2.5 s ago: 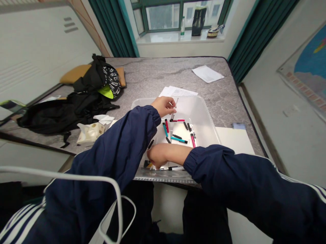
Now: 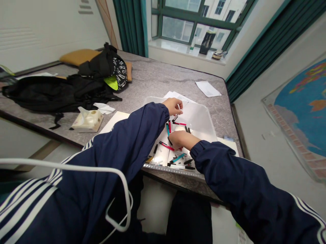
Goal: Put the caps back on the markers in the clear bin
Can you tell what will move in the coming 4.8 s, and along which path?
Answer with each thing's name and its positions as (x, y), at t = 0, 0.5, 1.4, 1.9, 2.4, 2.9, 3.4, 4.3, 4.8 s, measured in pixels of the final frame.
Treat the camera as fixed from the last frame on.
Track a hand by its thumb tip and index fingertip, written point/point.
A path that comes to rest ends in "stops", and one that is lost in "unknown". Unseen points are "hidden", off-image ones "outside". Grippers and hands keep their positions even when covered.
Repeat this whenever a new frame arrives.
right hand: (179, 151)/(177, 149) (187, 99)/(187, 101) (186, 103)/(187, 103) (181, 114)/(184, 117) (174, 132)/(173, 129) (171, 134)/(169, 131) (171, 134)/(168, 131) (165, 133)/(165, 129) (165, 135)/(163, 131)

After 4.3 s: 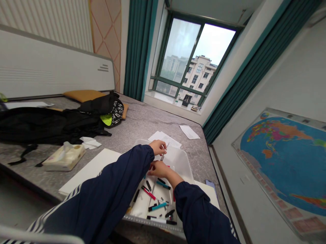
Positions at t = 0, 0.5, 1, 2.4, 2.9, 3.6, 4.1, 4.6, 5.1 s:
teal pen with black grip: hidden hidden hidden (151, 169) (175, 139) (176, 141) (166, 159) (165, 178) (165, 178)
black pen cap: (172, 174) (172, 174) (172, 174) (172, 174) (172, 174) (172, 174) (172, 174) (171, 167) (169, 159)
right hand: (149, 175)/(149, 170) (148, 178)/(147, 172) (149, 181)/(150, 176) (151, 171)/(157, 166) (176, 139)/(176, 141) (176, 139)/(176, 139) (165, 158)/(167, 158) unknown

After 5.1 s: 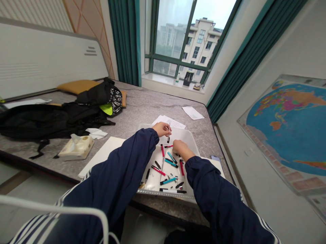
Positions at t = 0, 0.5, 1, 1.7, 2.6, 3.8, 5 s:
clear pen with black end: (169, 138) (164, 141) (164, 142) (166, 141) (167, 139) stops
black pen cap: (174, 139) (171, 131) (175, 125) (172, 129) stops
right hand: (175, 153)/(174, 147) (171, 133)/(170, 130) (175, 125)/(177, 121) (171, 128)/(173, 126) (169, 129)/(173, 128) (170, 127)/(172, 128) (173, 125)/(174, 126)

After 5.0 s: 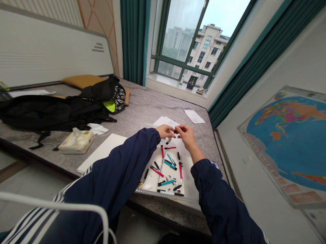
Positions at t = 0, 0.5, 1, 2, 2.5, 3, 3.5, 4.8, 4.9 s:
clear pen with black end: (169, 140) (168, 139) (169, 140) (169, 135) (167, 134) (167, 134) (168, 133) (171, 137) (171, 138)
left hand: (175, 138)/(175, 134) (176, 136)/(175, 135) (176, 137)/(176, 135) (174, 131)/(174, 131) (173, 130)/(171, 130) (173, 131)/(172, 130) (173, 131)/(173, 131) stops
right hand: (176, 127)/(177, 129) (175, 127)/(179, 130) (176, 127)/(179, 130) (178, 125)/(179, 130) (158, 177)/(164, 174) unknown

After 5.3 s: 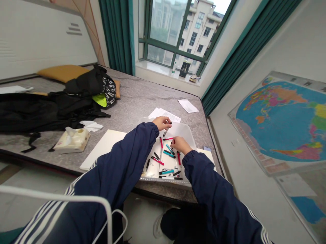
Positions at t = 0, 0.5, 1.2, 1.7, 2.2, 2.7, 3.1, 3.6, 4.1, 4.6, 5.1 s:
clear pen with black end: (166, 131) (168, 131) (166, 133) (166, 132) (167, 133) (167, 133) (169, 132) (169, 125) (168, 125) stops
black pen cap: (169, 123) hidden hidden hidden hidden hidden hidden (166, 116) (167, 118) (168, 120) (167, 120)
left hand: (172, 126)/(170, 124) (171, 128)/(170, 126) (170, 130)/(169, 126) (170, 130)/(170, 127) (169, 130)/(170, 127) (169, 130)/(169, 127) (170, 127)/(169, 124) (168, 117)/(166, 114) (169, 119)/(167, 116) stops
right hand: (172, 145)/(173, 145) (166, 157)/(167, 156) (163, 157)/(166, 159) (167, 168)/(165, 167) (165, 168)/(164, 169) (165, 169)/(164, 169) (167, 162)/(165, 162) (177, 141)/(174, 140) (173, 142)/(171, 141) (172, 147)/(170, 148) (170, 149)/(169, 149)

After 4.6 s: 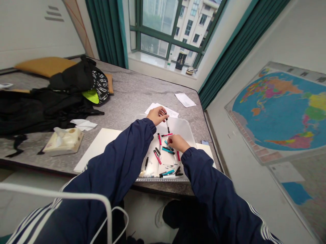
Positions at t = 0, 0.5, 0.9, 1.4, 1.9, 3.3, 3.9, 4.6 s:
clear pen with black end: (167, 124) (167, 124) (167, 124) (168, 124) (167, 124) (167, 114) (168, 115) (171, 114)
black pen cap: (166, 117) (165, 117) (165, 116) (166, 117) (166, 117) (161, 108) (162, 109) (165, 108)
left hand: (169, 117)/(165, 114) (169, 117)/(165, 114) (170, 116)/(165, 114) (169, 115)/(165, 112) (169, 115)/(165, 113) (163, 104)/(158, 105) (164, 106)/(159, 106) (166, 107)/(161, 105)
right hand: (170, 144)/(169, 145) (169, 146)/(167, 146) (168, 148)/(167, 147) (168, 143)/(168, 143) (169, 148)/(167, 148) (177, 123)/(176, 122) (176, 123)/(176, 123) (179, 120)/(177, 122)

